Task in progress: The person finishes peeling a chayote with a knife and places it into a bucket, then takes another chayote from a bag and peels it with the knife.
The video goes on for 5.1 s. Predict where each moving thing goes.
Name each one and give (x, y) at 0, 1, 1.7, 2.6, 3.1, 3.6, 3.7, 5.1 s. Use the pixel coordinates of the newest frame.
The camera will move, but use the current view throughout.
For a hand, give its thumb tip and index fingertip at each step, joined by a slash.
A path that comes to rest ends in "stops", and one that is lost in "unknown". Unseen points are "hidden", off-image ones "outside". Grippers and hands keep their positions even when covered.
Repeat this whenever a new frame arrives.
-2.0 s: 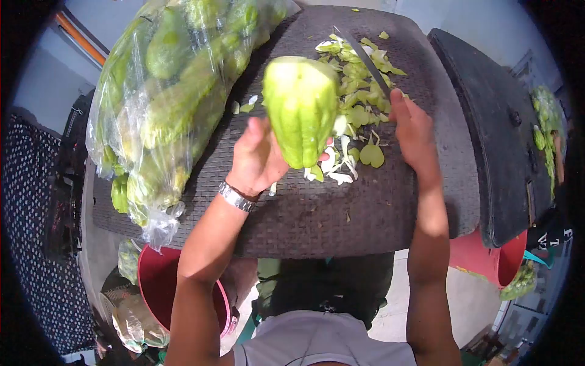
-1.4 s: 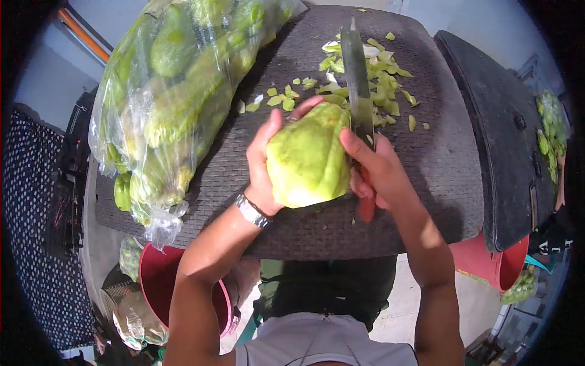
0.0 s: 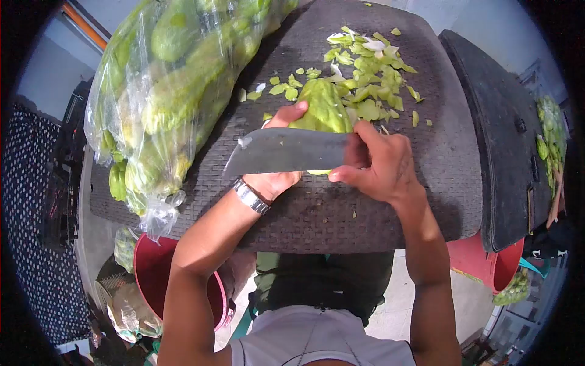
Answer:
green chayote: (321, 122) (317, 122) (300, 121) (328, 144) (328, 144) (325, 144) (321, 138) (309, 122)
kitchen knife with red handle: (311, 151) (323, 129) (368, 87) (373, 65) (388, 63) (381, 68) (379, 70) (356, 80)
left hand: (297, 105)/(321, 104) (275, 113)/(305, 110) (277, 99)/(314, 99) (317, 121)/(333, 116) (318, 125)/(333, 118) (315, 121)/(336, 119) (304, 113)/(330, 114) (286, 92)/(314, 93)
right hand: (324, 179)/(361, 151) (343, 154)/(376, 140) (384, 110)/(408, 124) (352, 127)/(373, 119) (372, 116)/(383, 121) (370, 117)/(383, 122) (380, 109)/(395, 115) (362, 119)/(390, 126)

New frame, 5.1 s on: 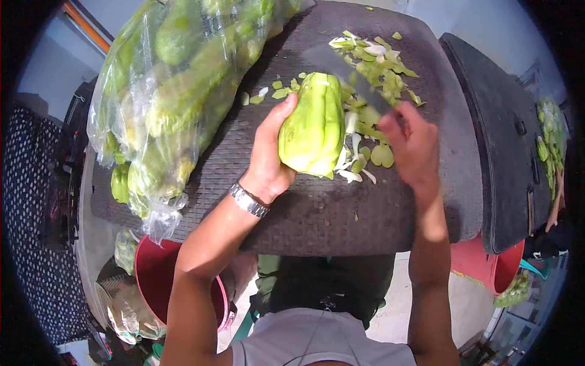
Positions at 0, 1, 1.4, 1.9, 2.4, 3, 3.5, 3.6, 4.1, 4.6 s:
green chayote: (313, 126) (310, 124) (317, 124) (302, 125) (310, 123) (312, 127) (310, 127) (311, 127) (315, 126) (317, 141)
kitchen knife with red handle: (358, 84) (319, 130) (311, 152) (394, 78) (310, 154) (312, 138) (303, 166) (303, 166) (303, 162) (332, 103)
left hand: (290, 96)/(317, 97) (283, 104)/(309, 102) (291, 101)/(320, 101) (282, 94)/(311, 95) (286, 95)/(315, 94) (285, 103)/(310, 103) (287, 96)/(321, 98) (287, 96)/(320, 97) (291, 101)/(322, 103) (295, 112)/(318, 111)
right hand: (365, 124)/(392, 130) (338, 157)/(372, 145) (330, 177)/(367, 154) (403, 107)/(422, 119) (328, 175)/(366, 156) (332, 160)/(368, 145) (321, 188)/(359, 161) (321, 187)/(359, 161) (322, 181)/(359, 157) (352, 139)/(386, 130)

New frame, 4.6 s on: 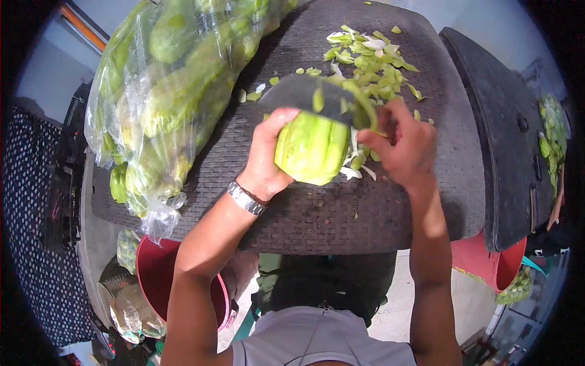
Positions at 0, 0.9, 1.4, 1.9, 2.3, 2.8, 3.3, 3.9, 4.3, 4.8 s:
green chayote: (314, 137) (311, 127) (317, 139) (318, 141) (315, 136) (306, 123) (303, 118) (310, 111) (307, 114) (304, 112)
kitchen knife with red handle: (329, 99) (365, 66) (337, 100) (335, 100) (385, 71) (323, 106) (338, 85) (300, 142) (296, 152) (314, 125)
left hand: (292, 108)/(316, 107) (285, 97)/(320, 97) (296, 107)/(324, 109) (303, 106)/(328, 109) (293, 105)/(321, 110) (279, 94)/(311, 91) (272, 88)/(310, 89) (274, 96)/(313, 93) (281, 98)/(323, 100) (265, 98)/(303, 91)
right hand: (351, 135)/(386, 125) (389, 98)/(375, 126) (361, 128)/(387, 124) (356, 129)/(379, 127) (401, 99)/(415, 119) (344, 138)/(369, 134) (358, 121)/(371, 129) (318, 172)/(357, 144) (317, 179)/(352, 145) (336, 152)/(372, 139)

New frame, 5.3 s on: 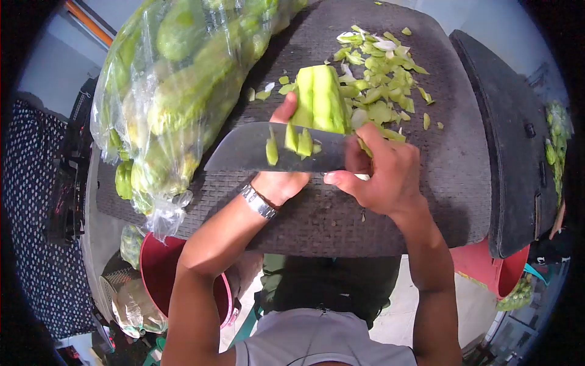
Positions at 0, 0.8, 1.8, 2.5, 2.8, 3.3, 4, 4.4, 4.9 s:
green chayote: (320, 112) (326, 120) (317, 123) (311, 119) (309, 122) (311, 116) (314, 125) (311, 112) (308, 114)
kitchen knife with red handle: (302, 150) (310, 143) (364, 85) (301, 160) (337, 99) (304, 167) (386, 86) (313, 142) (305, 156)
left hand: (285, 93)/(325, 90) (287, 103)/(327, 100) (282, 94)/(329, 93) (279, 94)/(321, 93) (262, 92)/(312, 84) (273, 92)/(319, 88) (260, 95)/(318, 89) (271, 92)/(314, 87) (274, 91)/(313, 90)
right hand: (321, 181)/(361, 152) (329, 171)/(365, 149) (374, 118)/(398, 127) (323, 187)/(358, 157) (362, 133)/(391, 130) (326, 191)/(362, 155) (392, 108)/(411, 118) (334, 169)/(372, 151) (322, 184)/(363, 158)

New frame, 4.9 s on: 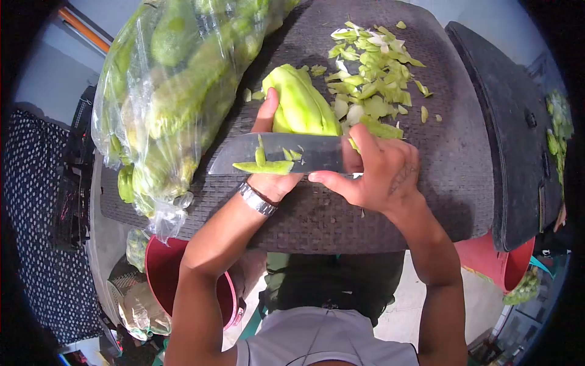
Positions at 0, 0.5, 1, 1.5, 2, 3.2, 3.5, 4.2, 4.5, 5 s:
green chayote: (302, 112) (302, 112) (292, 108) (299, 113) (296, 112) (314, 140) (320, 139) (316, 145) (321, 137) (306, 116)
kitchen knife with red handle: (300, 154) (311, 123) (305, 149) (304, 155) (373, 67) (348, 87) (356, 83) (357, 87) (371, 73) (393, 81)
left hand: (266, 90)/(305, 88) (260, 93)/(301, 88) (257, 88)/(295, 83) (267, 89)/(303, 85) (256, 89)/(297, 81) (277, 106)/(333, 107) (287, 100)/(332, 103) (292, 106)/(333, 112) (290, 99)/(333, 104) (263, 87)/(308, 83)
right hand: (318, 181)/(358, 154) (336, 154)/(368, 138) (324, 174)/(365, 151) (322, 179)/(365, 152) (387, 98)/(406, 108) (367, 117)/(395, 119) (370, 120)/(392, 119) (376, 116)/(404, 117) (388, 100)/(398, 121) (389, 106)/(389, 113)

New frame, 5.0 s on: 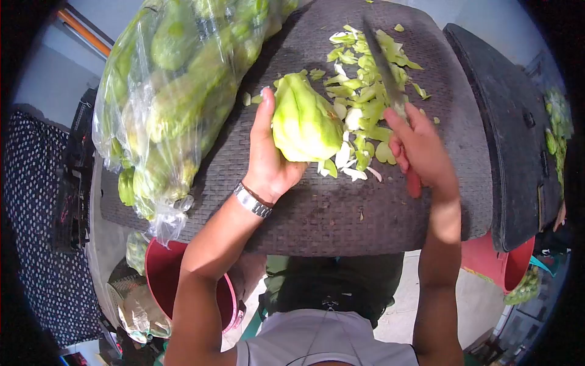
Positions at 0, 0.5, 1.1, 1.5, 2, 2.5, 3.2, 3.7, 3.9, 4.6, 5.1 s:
green chayote: (305, 120) (304, 121) (303, 124) (301, 117) (306, 114) (304, 116) (303, 118) (301, 117) (300, 118) (316, 143) (293, 118)
kitchen knife with red handle: (390, 84) (293, 160) (292, 159) (309, 145) (314, 127) (305, 161) (310, 124) (304, 166) (304, 181) (367, 83) (295, 187)
left hand: (262, 91)/(306, 87) (276, 96)/(314, 99) (276, 97)/(313, 100) (276, 97)/(308, 97) (267, 95)/(304, 92) (277, 98)/(313, 95) (264, 99)/(308, 95) (268, 102)/(311, 96) (257, 111)/(306, 98) (278, 132)/(338, 110) (256, 104)/(302, 91)
right hand: (387, 109)/(387, 116) (322, 184)/(346, 153) (316, 188)/(350, 157) (338, 168)/(365, 148) (345, 157)/(366, 139) (335, 181)/(359, 153) (344, 160)/(361, 142) (337, 186)/(360, 154) (335, 202)/(358, 158) (379, 122)/(395, 119) (323, 205)/(354, 166)

